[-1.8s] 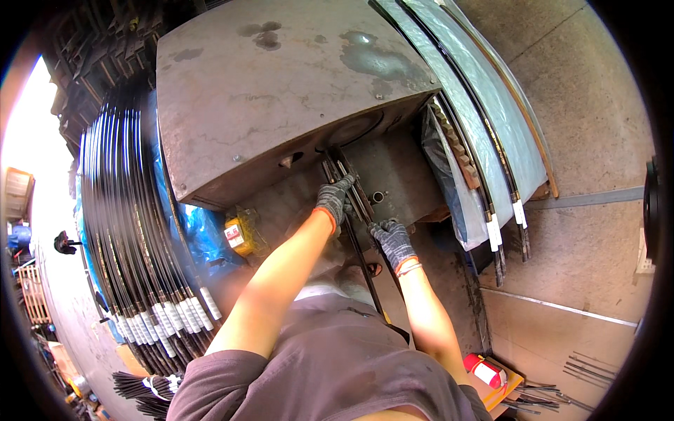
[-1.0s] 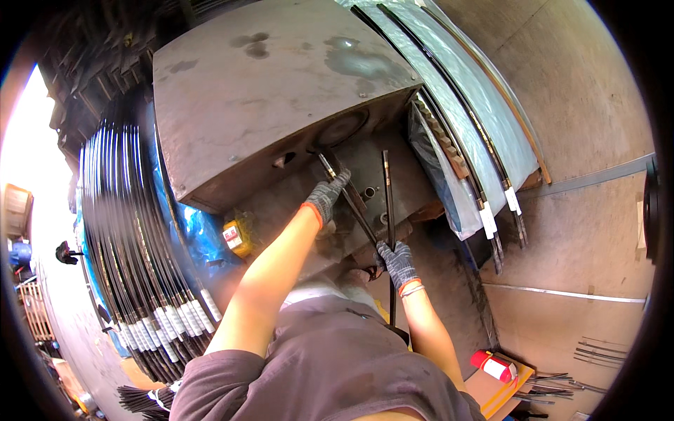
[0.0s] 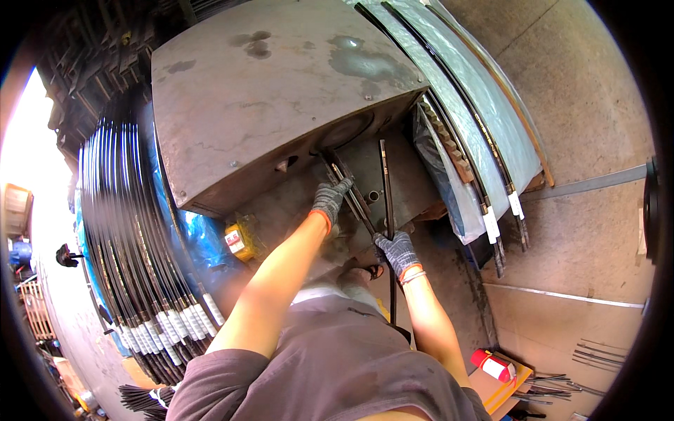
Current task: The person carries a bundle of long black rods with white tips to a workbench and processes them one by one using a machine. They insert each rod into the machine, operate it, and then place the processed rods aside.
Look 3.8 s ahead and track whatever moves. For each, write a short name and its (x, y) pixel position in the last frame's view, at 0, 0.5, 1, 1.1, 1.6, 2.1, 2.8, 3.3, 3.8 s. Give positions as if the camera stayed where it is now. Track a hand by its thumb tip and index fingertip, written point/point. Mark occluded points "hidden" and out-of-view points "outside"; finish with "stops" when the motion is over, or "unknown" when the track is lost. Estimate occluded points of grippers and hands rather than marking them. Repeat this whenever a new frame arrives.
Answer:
black rod with white label: (391, 242) (388, 240) (389, 237) (389, 236) (388, 236) (390, 236) (388, 236) (375, 257) (346, 266)
black rod with white label: (375, 236) (375, 234) (374, 232) (375, 232) (373, 231) (375, 231) (374, 232) (361, 258) (336, 270)
left hand: (354, 178)/(345, 184) (351, 177)/(341, 185) (351, 175)/(344, 186) (351, 175)/(346, 186) (347, 175)/(345, 185) (351, 175)/(347, 186) (348, 175)/(349, 184) (336, 185)/(342, 186) (307, 194)/(323, 196)
right hand: (374, 237)/(378, 242) (373, 235)/(378, 236) (373, 231)/(376, 234) (373, 231)/(376, 234) (374, 229)/(377, 230) (375, 232)/(378, 234) (373, 235)/(380, 227) (360, 260)/(362, 266) (328, 265)/(331, 273)

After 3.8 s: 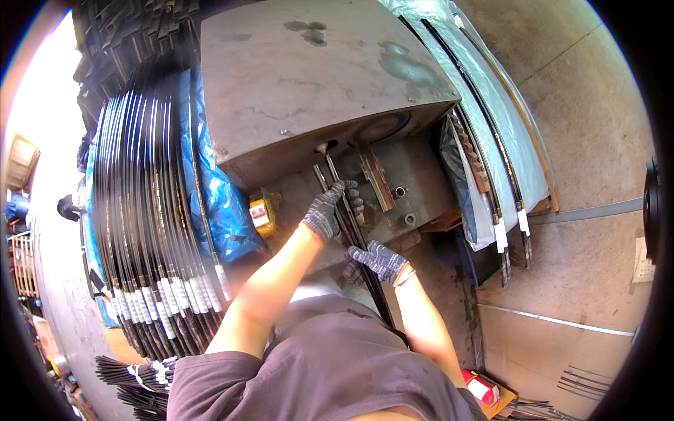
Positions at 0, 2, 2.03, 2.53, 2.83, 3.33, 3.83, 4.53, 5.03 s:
black rod with white label: (366, 256) (372, 255) (373, 257) (416, 252) (415, 249) (418, 240) (417, 239) (433, 264) (437, 259)
black rod with white label: (356, 258) (364, 257) (365, 259) (399, 261) (398, 257) (399, 250) (400, 250) (415, 248) (419, 246)
left hand: (340, 180)/(353, 185) (347, 171)/(357, 179) (348, 172)/(358, 180) (398, 186)/(405, 192) (397, 181)/(402, 187) (396, 173)/(401, 179) (396, 170)/(402, 177) (395, 150)/(397, 160) (395, 147)/(398, 156)
right hand: (349, 252)/(349, 262) (371, 270)/(372, 269) (375, 273)/(378, 269) (410, 240)/(410, 240) (409, 237)/(406, 238) (411, 228)/(411, 234) (407, 229)/(412, 229) (419, 261)/(418, 269) (419, 257)/(421, 261)

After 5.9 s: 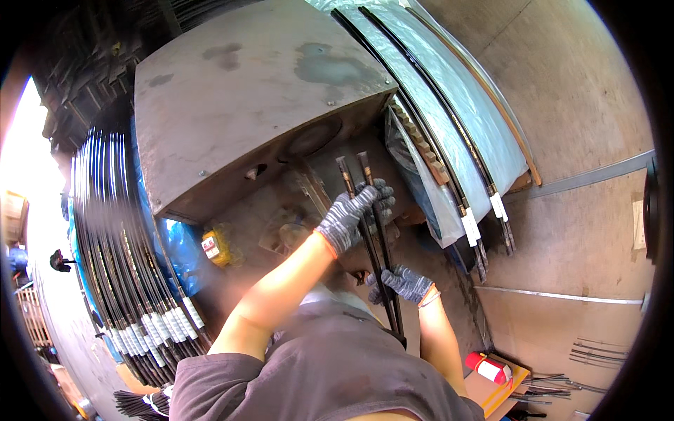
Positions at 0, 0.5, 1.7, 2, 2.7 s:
black rod with white label: (388, 263) (382, 266) (466, 137) (452, 118) (467, 136)
black rod with white label: (376, 265) (374, 268) (458, 139) (445, 121) (454, 140)
black rod with white label: (158, 232) (158, 232) (158, 232) (158, 232) (140, 215)
left hand: (372, 188)/(382, 185) (377, 191)/(381, 196) (236, 251)/(230, 238) (156, 246)/(145, 242) (150, 236)/(144, 231)
right hand: (384, 274)/(371, 282) (379, 294)/(373, 288) (472, 190)/(487, 188) (480, 198)/(498, 195) (489, 247)/(499, 244)

